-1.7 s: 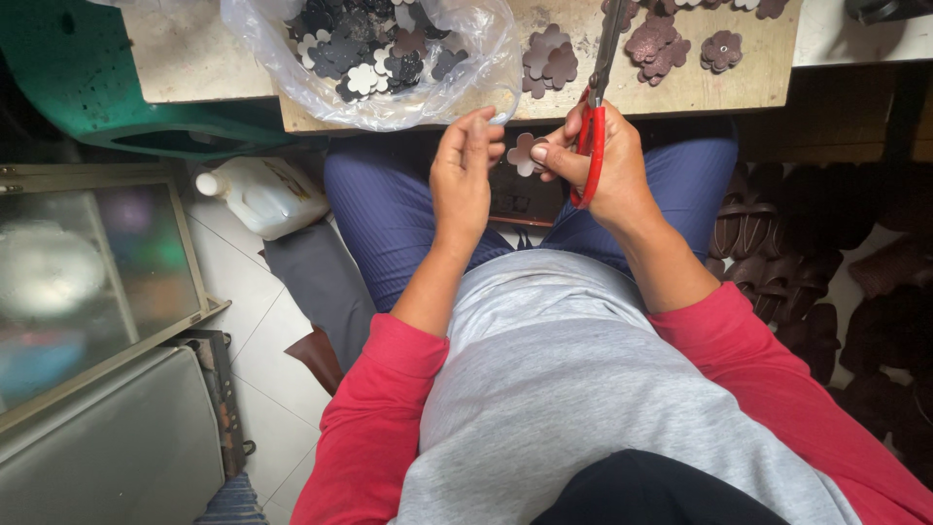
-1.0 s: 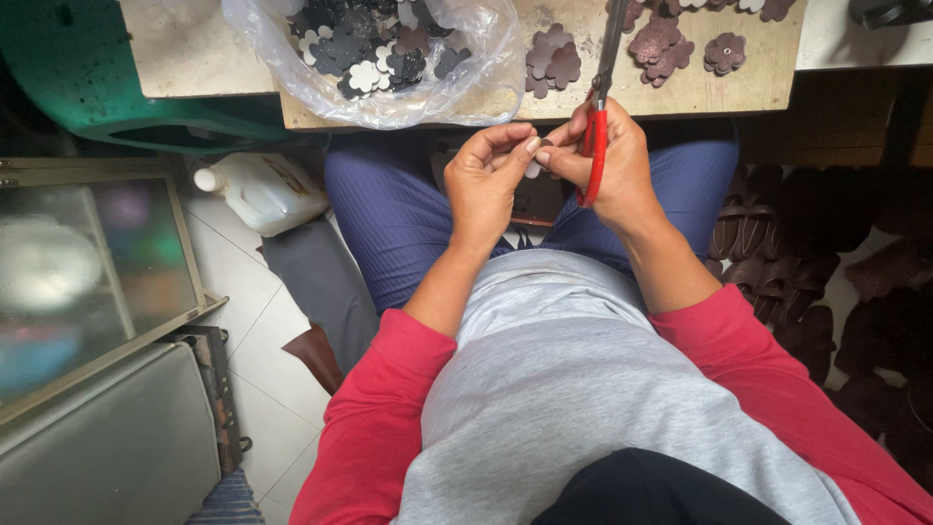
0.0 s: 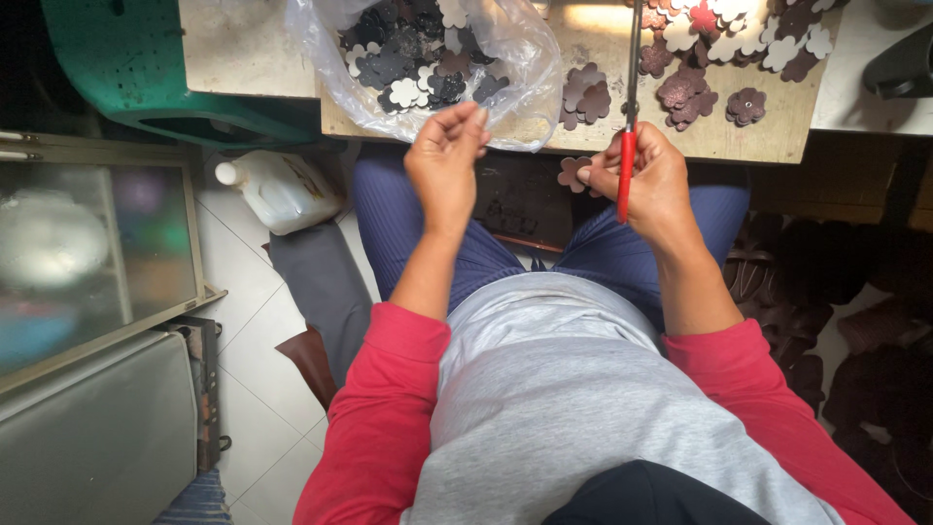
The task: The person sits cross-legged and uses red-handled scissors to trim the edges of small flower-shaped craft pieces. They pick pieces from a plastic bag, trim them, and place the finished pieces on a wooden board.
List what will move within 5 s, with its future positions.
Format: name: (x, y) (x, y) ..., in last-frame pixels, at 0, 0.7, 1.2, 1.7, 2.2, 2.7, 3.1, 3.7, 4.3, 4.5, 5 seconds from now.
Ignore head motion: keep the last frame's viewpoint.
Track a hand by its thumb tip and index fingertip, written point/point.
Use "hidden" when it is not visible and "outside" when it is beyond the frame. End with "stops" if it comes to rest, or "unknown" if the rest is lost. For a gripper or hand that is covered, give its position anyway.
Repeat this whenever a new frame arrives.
red-handled scissors: (630, 120) (647, 99) (624, 109) (590, 139) (620, 138) (620, 145) (625, 146) (626, 152) (590, 167) (571, 197) (570, 200)
brown leather flower piece: (574, 174) (593, 146) (591, 107) stops
brown leather flower piece: hidden hidden (500, 99) (539, 162) (553, 171) (549, 176) (557, 173) (555, 183) (537, 167) (525, 160) (523, 163)
left hand: (478, 114)/(475, 105) (448, 57)/(440, 49) (482, 88)/(488, 87) (524, 152)/(533, 152) (544, 162)/(538, 139) (550, 168)/(539, 154) (555, 170)/(558, 164) (539, 166)/(543, 164) (531, 162)/(524, 145) stops
right hand: (584, 170)/(611, 152) (601, 141)/(627, 130) (567, 148)/(594, 132) (546, 182)/(574, 170) (565, 174)/(592, 164) (562, 182)/(591, 171) (568, 180)/(595, 170) (568, 183)/(596, 175) (582, 188)/(568, 193) (565, 229)/(559, 214) (564, 225)/(567, 236)

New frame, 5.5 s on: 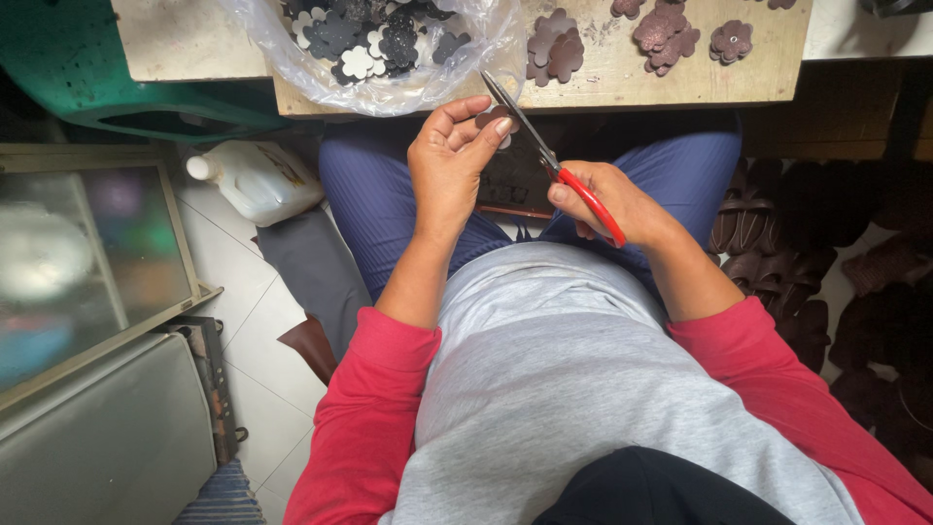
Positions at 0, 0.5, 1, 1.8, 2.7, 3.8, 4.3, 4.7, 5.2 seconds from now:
red-handled scissors: (551, 160) (591, 114) (599, 101) outside (601, 88) (590, 89) (604, 88) (602, 99) (553, 175)
brown leather flower piece: (497, 124) (533, 138) (544, 150) outside stops
brown leather flower piece: hidden hidden hidden hidden hidden (387, 11) (523, 137) (533, 134) (506, 133)
left hand: (503, 126)/(488, 101) (526, 144)/(520, 126) (534, 142)/(539, 128) (365, 10)/outside outside (365, 2)/outside (515, 135)/(506, 118) (526, 141)/(529, 122) (502, 130)/(487, 97)
right hand: (551, 188)/(559, 205) (539, 154)/(558, 142) (542, 155)/(570, 136) (590, 42)/(617, 34) (556, 134)/(574, 124) (542, 134)/(563, 121) (537, 132)/(565, 122) (540, 139)/(569, 129) (540, 216)/(539, 195)

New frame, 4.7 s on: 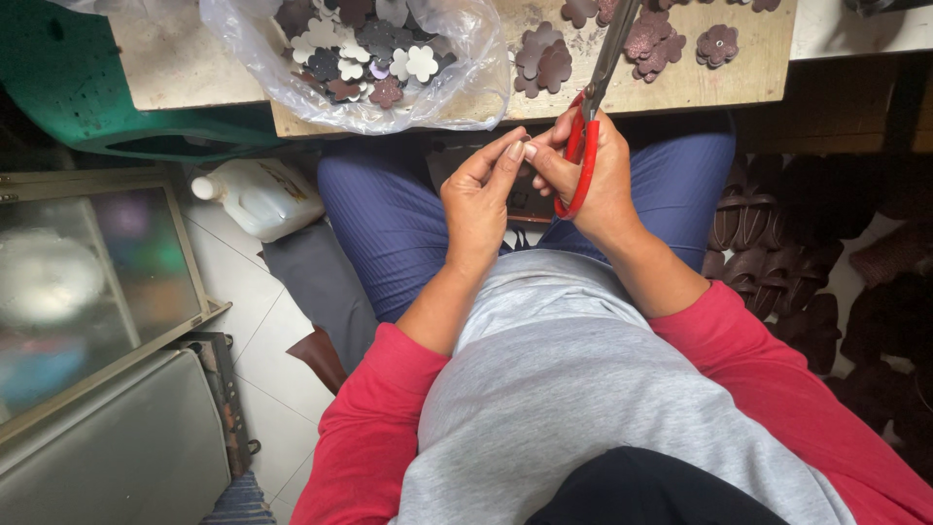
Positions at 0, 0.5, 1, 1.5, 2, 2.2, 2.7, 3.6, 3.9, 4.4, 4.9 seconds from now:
red-handled scissors: (590, 105) (546, 181) (538, 179) (537, 177) (538, 180) (538, 178) (538, 184) (549, 168) (572, 126) (588, 124) (586, 123)
brown leather flower piece: (525, 141) (499, 142) (500, 146) (505, 144) (500, 146) (496, 147) (488, 154) (484, 154) (519, 157) (520, 168) (522, 169)
left hand: (518, 149)/(521, 130) (495, 139)/(478, 108) (499, 141)/(487, 117) (501, 140)/(491, 119) (496, 140)/(488, 122) (496, 140)/(486, 120) (488, 145)/(466, 141) (487, 149)/(468, 133) (514, 153)/(510, 141) (475, 139)/(482, 134) (492, 141)/(484, 135)
right hand: (531, 146)/(560, 136) (535, 221)/(534, 200) (533, 211)/(541, 216) (534, 208)/(544, 218) (533, 211)/(547, 219) (534, 210)/(543, 215) (534, 214)/(533, 213) (541, 197)/(557, 211) (518, 176)/(546, 164) (530, 173)/(560, 160) (533, 173)/(561, 158)

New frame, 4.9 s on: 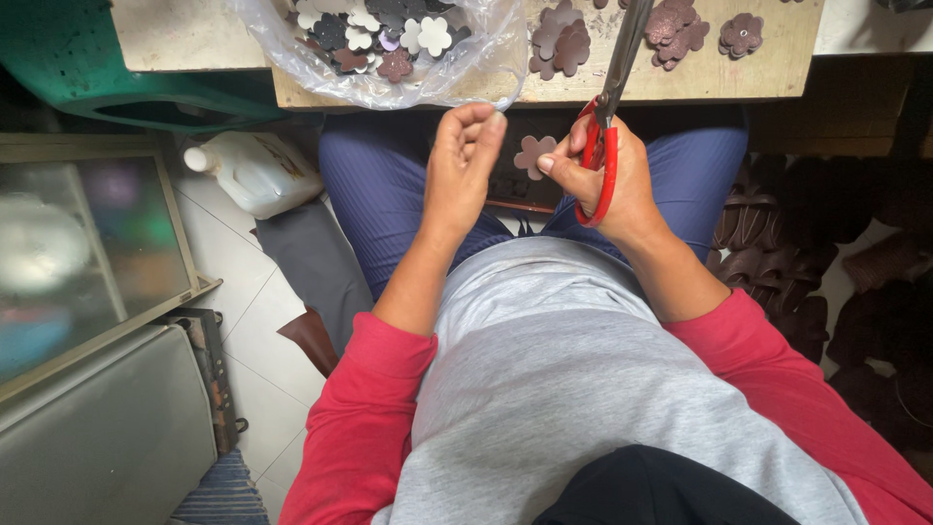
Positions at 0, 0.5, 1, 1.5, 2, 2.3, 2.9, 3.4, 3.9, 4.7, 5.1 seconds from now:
red-handled scissors: (605, 111) (610, 108) (599, 114) (622, 90) (614, 89) (612, 92) (542, 163) stops
brown leather flower piece: (535, 156) (539, 151) (520, 143) (523, 141) (547, 167) (523, 141) (506, 118) (513, 127) stops
left hand: (505, 125)/(496, 118) (503, 125)/(494, 108) (511, 135)/(510, 119) (515, 135)/(514, 116) (537, 173)/(536, 134) (517, 141)/(520, 121) (507, 123)/(497, 107) (510, 124)/(514, 118) (514, 124)/(514, 120) (513, 124)/(513, 124) (510, 120)/(512, 116)
right hand: (545, 161)/(576, 146) (548, 159)/(580, 144) (543, 169)/(577, 148) (561, 145)/(591, 131) (558, 142)/(586, 126) (584, 127)/(583, 120) (548, 198)/(527, 194) (548, 200)/(525, 203) (543, 200)/(536, 206) stops

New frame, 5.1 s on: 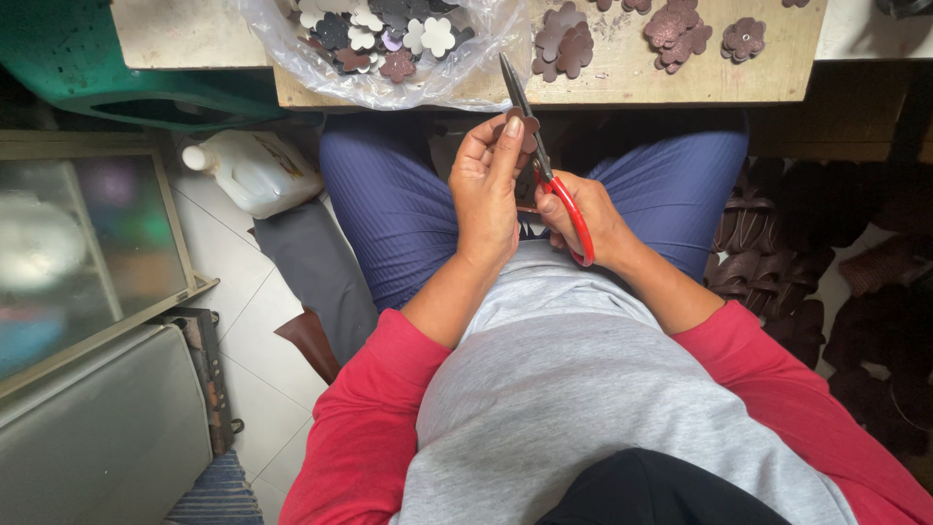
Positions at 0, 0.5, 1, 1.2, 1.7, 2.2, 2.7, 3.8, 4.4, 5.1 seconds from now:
red-handled scissors: (542, 166) (543, 172) (542, 174) (541, 175) (546, 172) (554, 170) (549, 172) (571, 140) (591, 98) (629, 11)
brown leather flower piece: (520, 130) (507, 126) (504, 123) (502, 124) (503, 126) (502, 135) (502, 137) (497, 141) (526, 142) (574, 36)
left hand: (512, 125)/(514, 121) (508, 126)/(510, 118) (505, 127)/(507, 119) (505, 126)/(507, 118) (502, 123)/(507, 114) (498, 121)/(506, 119) (500, 127)/(503, 126) (495, 129)/(502, 128) (493, 116)/(501, 124) outside
right hand: (542, 199)/(544, 209) (540, 204)/(543, 214) (546, 204)/(546, 216) (546, 204)/(548, 218) (541, 195)/(548, 212) (546, 199)/(554, 206) (541, 202)/(555, 211) (555, 169)/(568, 186) (537, 155)/(564, 138) (578, 67)/(605, 62)

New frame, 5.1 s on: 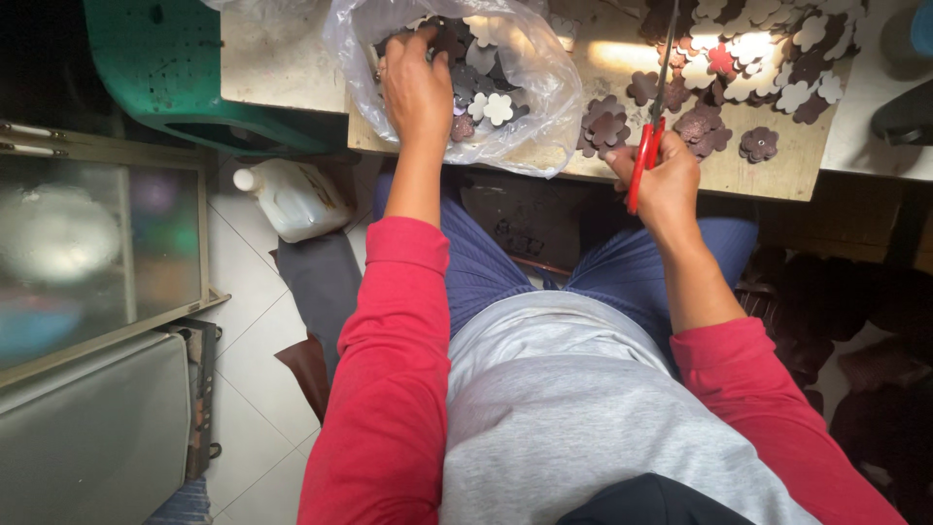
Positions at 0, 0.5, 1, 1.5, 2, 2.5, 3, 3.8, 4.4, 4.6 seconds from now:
red-handled scissors: (655, 117) (642, 162) (642, 159) (634, 178) (620, 191) (609, 195) (621, 184) (598, 204) (580, 234) (580, 234)
brown leather flower piece: hidden (442, 41) (561, 177) (577, 209) (565, 222) (567, 225) (575, 219) (543, 199) stops
left hand: (445, 46)/(432, 17) (444, 42)/(433, 28) (551, 180)/(552, 163) (577, 200)/(573, 198) (564, 209)/(567, 211) (566, 212)/(566, 214) (573, 215)/(575, 199) (541, 196)/(543, 184) stops
right hand: (608, 153)/(631, 152) (597, 194)/(623, 197) (582, 192)/(612, 185) (579, 211)/(606, 203) (567, 226)/(593, 216) (562, 237)/(584, 221) (577, 219)/(593, 214) (584, 233)/(585, 228) (575, 262)/(570, 260) (575, 260)/(575, 266)

